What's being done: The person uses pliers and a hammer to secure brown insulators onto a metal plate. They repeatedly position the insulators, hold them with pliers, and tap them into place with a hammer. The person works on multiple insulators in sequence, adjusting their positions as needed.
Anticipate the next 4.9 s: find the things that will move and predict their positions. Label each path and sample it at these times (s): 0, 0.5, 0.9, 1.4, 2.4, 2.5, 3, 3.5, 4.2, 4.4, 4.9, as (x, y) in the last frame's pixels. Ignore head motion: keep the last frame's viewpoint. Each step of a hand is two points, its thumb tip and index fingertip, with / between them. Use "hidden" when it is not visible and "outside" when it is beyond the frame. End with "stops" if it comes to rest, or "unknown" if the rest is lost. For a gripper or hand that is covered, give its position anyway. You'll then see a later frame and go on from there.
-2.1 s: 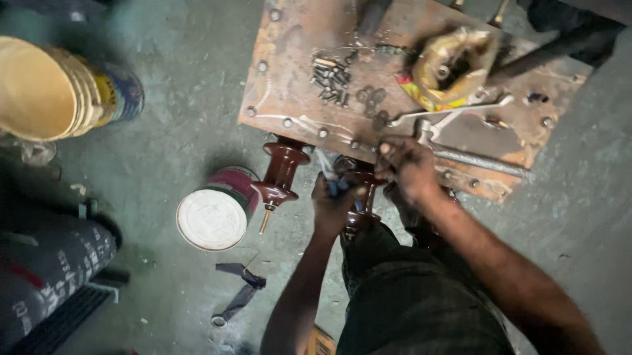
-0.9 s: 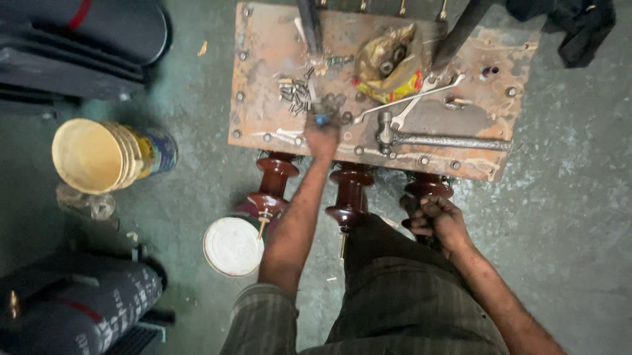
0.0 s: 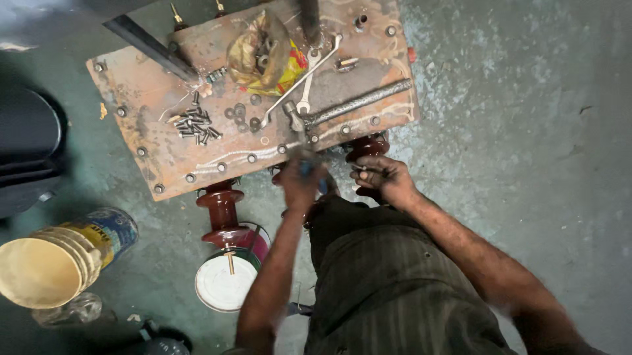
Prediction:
blue-handled pliers: (305, 164) (352, 166) (378, 156) (387, 165) (406, 151) (405, 154) (409, 156) (409, 153) (408, 148) (409, 149) (410, 137)
steel bolt: (359, 169) (380, 170) (398, 160) (420, 143) (413, 126) stops
left hand: (323, 163)/(312, 156) (367, 172)/(362, 164) (390, 169)/(386, 155) (389, 174)/(388, 162) (412, 163)/(410, 148) (409, 168)/(410, 154) (408, 171)/(412, 158) (407, 169)/(412, 155) (413, 156)/(415, 148) (414, 155)/(416, 149) (411, 152)/(410, 148)
right hand: (364, 176)/(359, 164) (375, 179)/(374, 169) (393, 173)/(388, 161) (430, 135)/(415, 132) (421, 122)/(418, 121) (420, 120)/(416, 119) (418, 120)/(414, 121) (420, 119)/(425, 110) (419, 121)/(425, 112) (418, 101)/(427, 91) (333, 137)/(320, 117)

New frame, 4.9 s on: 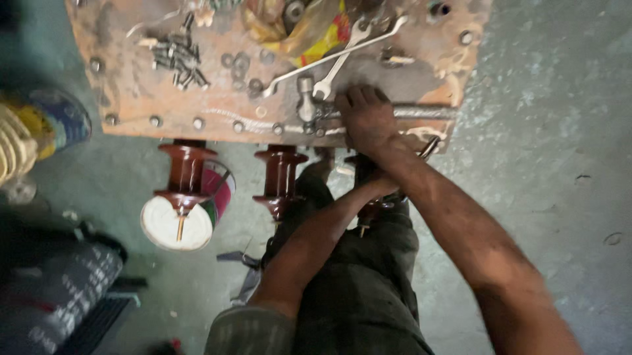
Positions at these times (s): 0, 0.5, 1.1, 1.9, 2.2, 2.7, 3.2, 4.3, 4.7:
blue-handled pliers: (425, 155) (415, 162) (408, 164) (401, 168) (361, 157) (274, 139) (254, 76) (286, 69) (329, 76)
ball-peen hammer: (367, 111) (431, 228) (478, 211) (450, 194) (459, 188) (421, 146) (402, 130) stops
steel bolt: (436, 141) (433, 140) (430, 138) (422, 143) (435, 147) stops
handful of steel bolts: (177, 56) (177, 56) (177, 56) (177, 56) (177, 56) (177, 56) (177, 56) (199, 57) (218, 73)
left hand: (418, 171)/(419, 165) (418, 173)/(419, 171) (409, 174)/(413, 168) (401, 182)/(405, 177) (363, 172)/(369, 160) (289, 142)/(278, 137) (267, 83)/(250, 78) (296, 93)/(290, 82) (288, 95)/(282, 88)
right hand: (345, 126)/(340, 98) (407, 221)/(418, 204) (460, 208)/(470, 212) (439, 182)/(451, 182) (443, 181)/(459, 178) (392, 140)/(396, 120) (349, 134)/(350, 118) (230, 86)/(209, 61) (225, 78)/(216, 69)

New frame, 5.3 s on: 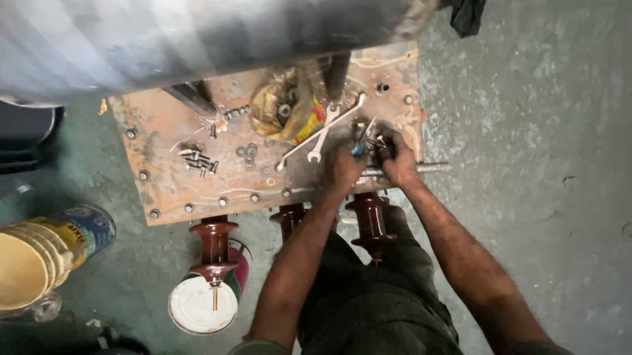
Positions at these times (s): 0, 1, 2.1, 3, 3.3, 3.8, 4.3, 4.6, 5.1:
blue-handled pliers: (361, 144) (368, 242) (403, 221) (445, 163) (439, 135) (417, 123) (405, 120) stops
ball-peen hammer: (395, 171) (395, 171) (395, 171) (395, 171) (395, 171) (395, 171) (395, 171) (395, 171) (361, 176)
handful of steel bolts: (379, 145) hidden (360, 152) stops
steel bolt with washer: hidden hidden (399, 139) (392, 133) (388, 123) (389, 124) (380, 122) (377, 114) (377, 116)
left hand: (366, 155)/(358, 149) (382, 250)/(379, 243) (412, 223)/(410, 221) (459, 162)/(452, 157) (454, 133)/(441, 127) (430, 123)/(418, 118) (416, 117)/(409, 113) stops
right hand: (385, 151)/(386, 135) (345, 160)/(345, 149) (397, 136)/(393, 135) (401, 127)/(398, 128) (393, 116)/(390, 119) (391, 123)/(388, 124) (387, 125)/(384, 122) (379, 126)/(377, 121) (362, 170)/(343, 148)

